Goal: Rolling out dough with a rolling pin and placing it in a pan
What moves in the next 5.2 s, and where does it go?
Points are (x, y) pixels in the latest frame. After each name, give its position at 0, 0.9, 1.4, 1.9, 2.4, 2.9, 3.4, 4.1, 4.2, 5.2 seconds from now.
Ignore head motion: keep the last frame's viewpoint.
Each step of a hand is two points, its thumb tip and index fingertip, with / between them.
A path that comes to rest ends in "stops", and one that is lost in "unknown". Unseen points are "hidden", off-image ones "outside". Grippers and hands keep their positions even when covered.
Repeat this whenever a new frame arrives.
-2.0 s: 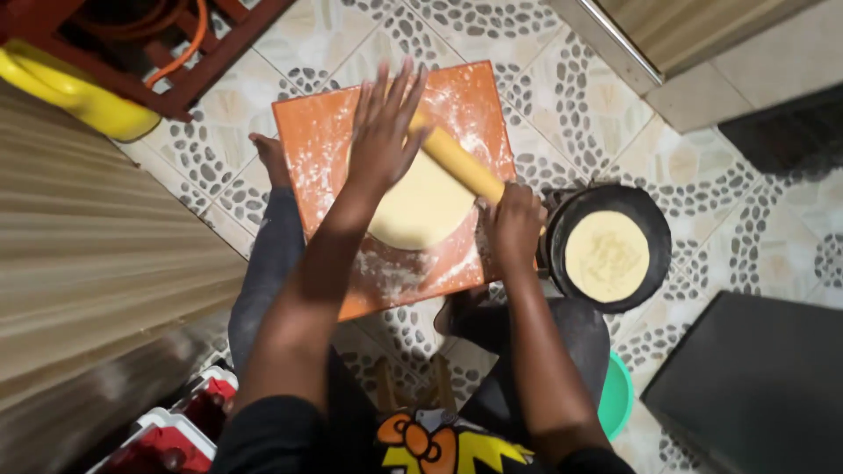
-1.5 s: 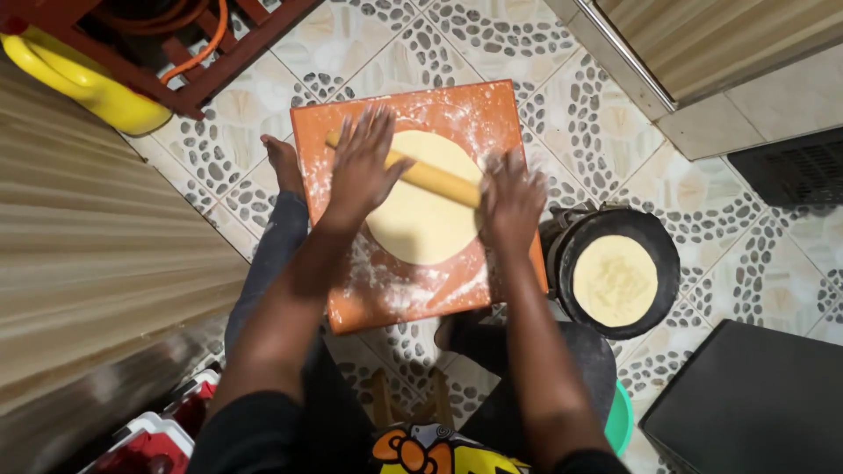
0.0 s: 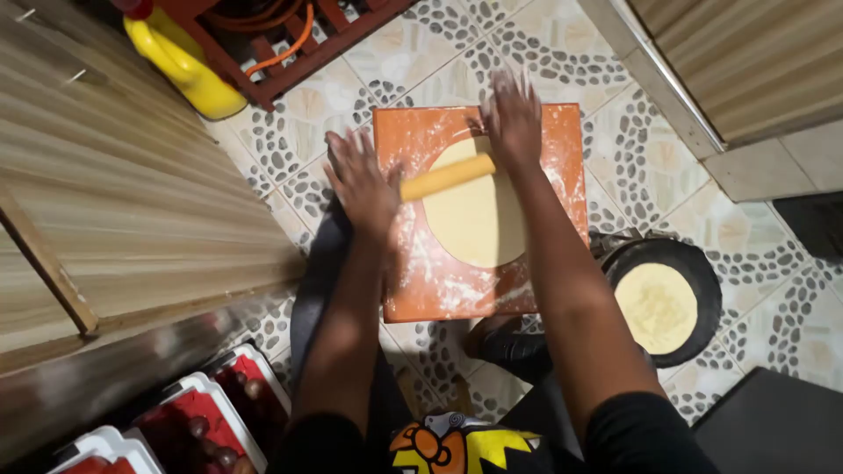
wooden rolling pin: (445, 176) (477, 231) (464, 254) (502, 180) (502, 254) (484, 175) (482, 177) (461, 194) stops
browned flatbread: (656, 308) (656, 308) (656, 308) (656, 308) (656, 308) (656, 308) (656, 308) (611, 295) (618, 304) (668, 310)
left hand: (401, 160)/(363, 130) (450, 260)/(423, 214) (429, 285)/(423, 238) (494, 122)/(474, 79) (485, 297)/(480, 245) (471, 163)/(456, 115) (470, 173)/(461, 136) (441, 224)/(412, 199) stops
right hand: (487, 106)/(488, 75) (517, 249)/(536, 219) (507, 280)/(518, 254) (590, 146)/(603, 127) (550, 271)/(560, 244) (556, 161)/(566, 137) (644, 235)/(654, 220) (617, 322)/(619, 300) (640, 318)/(643, 302) (630, 295)/(648, 274)

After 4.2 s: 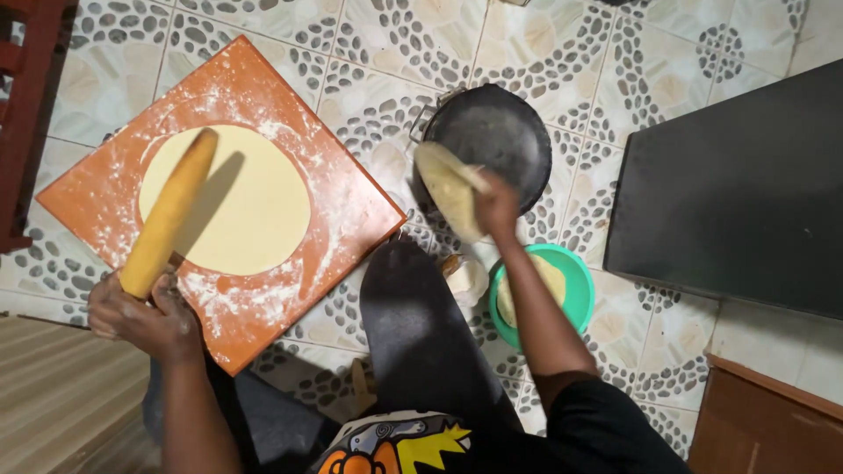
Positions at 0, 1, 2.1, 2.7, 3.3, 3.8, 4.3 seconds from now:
wooden rolling pin: (165, 224) (187, 221) (186, 224) (184, 236) (252, 308) (298, 256) (237, 285)
browned flatbread: (450, 190) (502, 159) (492, 161) (484, 157) stops
left hand: (159, 280)/(119, 273) (171, 269)/(132, 260) (163, 273)/(130, 263) (174, 287)/(130, 288) (231, 338)/(199, 312) (232, 289)/(222, 271) (258, 286)/(215, 277)
right hand: (478, 186)/(473, 170) (468, 168)/(470, 137) (463, 178)/(453, 147) (480, 165)/(491, 164) (318, 303)/(308, 273) (303, 300)/(310, 296) (293, 340)/(294, 305)

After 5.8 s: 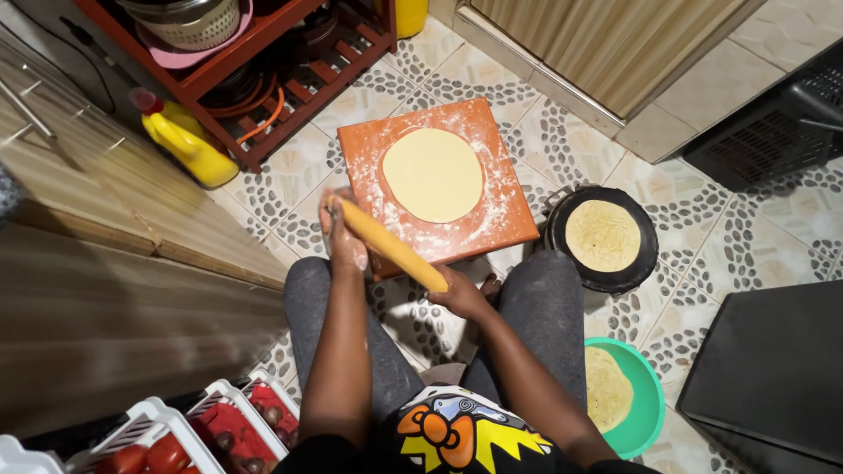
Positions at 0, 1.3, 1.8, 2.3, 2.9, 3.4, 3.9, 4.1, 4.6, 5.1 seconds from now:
wooden rolling pin: (391, 248) (415, 234) (425, 185) (457, 220) (428, 212) (415, 198) (453, 226) (455, 219) (474, 201) (466, 197)
left hand: (339, 200)/(327, 192) (369, 220)/(380, 214) (390, 202)/(375, 184) (421, 245)/(423, 223) (385, 225)/(376, 210) (364, 199)/(344, 185) (419, 247)/(411, 218) (410, 226)/(407, 200) (444, 173)/(438, 153) (450, 206)/(451, 184)
right hand: (423, 296)/(425, 272) (423, 287)/(420, 276) (440, 235)/(453, 214) (483, 225)/(470, 204) (425, 187)/(419, 164) (409, 143)/(405, 141) (472, 229)/(471, 210) (478, 228)/(479, 213) (512, 173)/(523, 163) (607, 209)/(605, 219)

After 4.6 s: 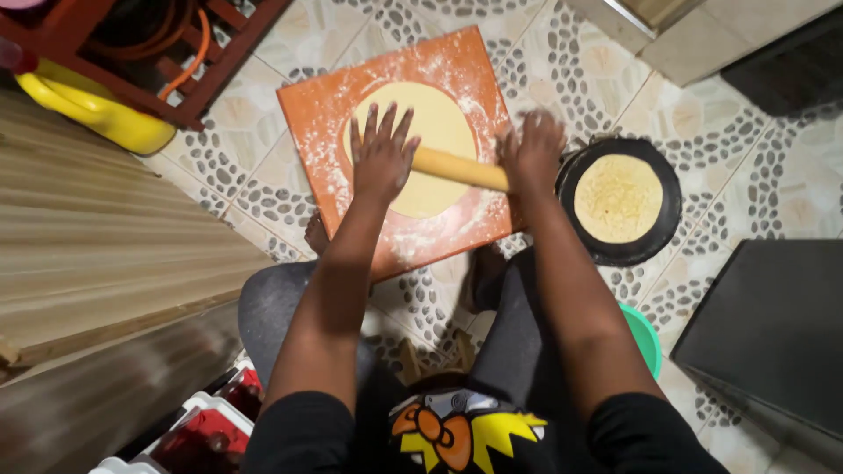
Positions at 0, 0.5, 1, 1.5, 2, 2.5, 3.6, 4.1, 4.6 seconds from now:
wooden rolling pin: (461, 170) (453, 169) (399, 144) (407, 172) (419, 192) (424, 175) (406, 140) (411, 146) (441, 144)
round sheet of raw dough: (415, 147) (415, 147) (415, 147) (415, 147) (415, 147) (415, 147) (403, 139) (428, 128) (441, 122)
browned flatbread: (618, 198) (620, 193) (584, 212) (609, 312) (602, 345) (595, 341) stops
left hand: (419, 138)/(411, 108) (430, 183)/(429, 154) (365, 174)/(343, 155) (371, 215)/(345, 190) (381, 236)/(352, 209) (392, 177)/(390, 149) (355, 132)/(347, 134) (432, 118)/(427, 115) (442, 184)/(446, 174)
right hand: (509, 127)/(524, 112) (626, 163)/(622, 175) (557, 246)/(563, 216) (641, 316)/(639, 311) (581, 370)/(585, 365) (485, 219)/(503, 174) (428, 204)/(442, 183) (428, 195)/(438, 177) (461, 193)/(452, 180)

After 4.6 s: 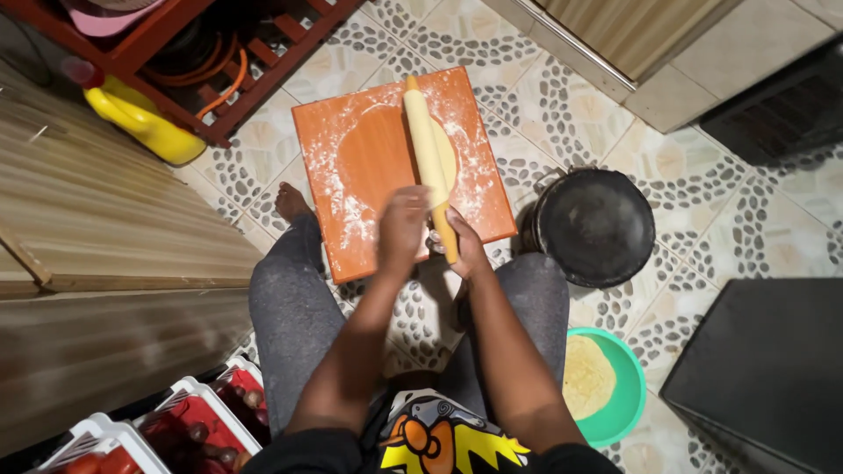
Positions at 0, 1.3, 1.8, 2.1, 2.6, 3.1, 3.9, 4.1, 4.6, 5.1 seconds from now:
wooden rolling pin: (429, 169) (654, 256) (581, 220) (609, 300) (568, 381) (605, 369) stops
round sheet of raw dough: (432, 151) (652, 235) (593, 227) (593, 227) (593, 227) (594, 229) (590, 230) (588, 232) (587, 232) (594, 235)
left hand: (423, 198)/(428, 191) (336, 218)/(313, 206) (348, 212)/(322, 204) (418, 191)/(399, 176) (575, 229)/(564, 194) (599, 242)/(619, 231) (597, 236)/(610, 208) (602, 242)/(615, 223) (589, 234)/(613, 204) (594, 240)/(616, 219)
right hand: (445, 214)/(440, 203) (626, 288)/(615, 283) (554, 268)/(584, 251) (555, 335)/(576, 335) (524, 407)/(536, 414) (609, 276)/(636, 276) (602, 229)/(618, 218) (600, 234)/(624, 230) (590, 235)/(616, 227) (594, 233)/(623, 228)

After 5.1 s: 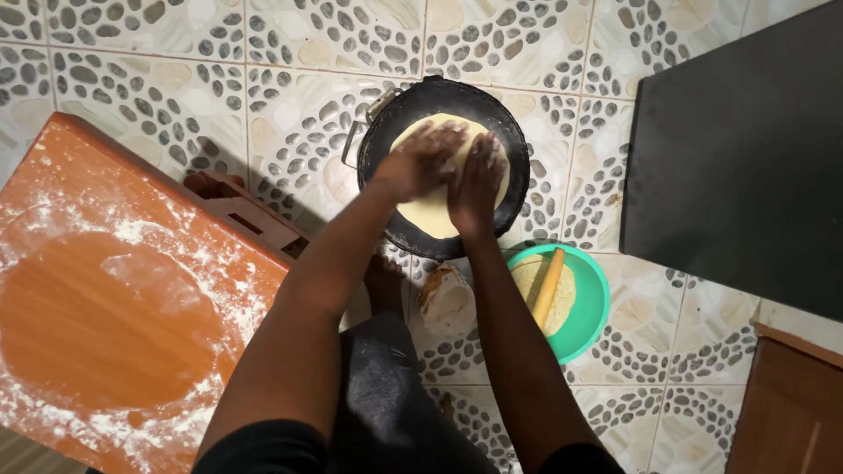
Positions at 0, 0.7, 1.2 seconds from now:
left hand: (453, 178)/(462, 135) (367, 96)/(313, 40) (101, 405)/(36, 370)
right hand: (448, 169)/(476, 140) (461, 165)/(473, 122) (416, 175)/(432, 137)

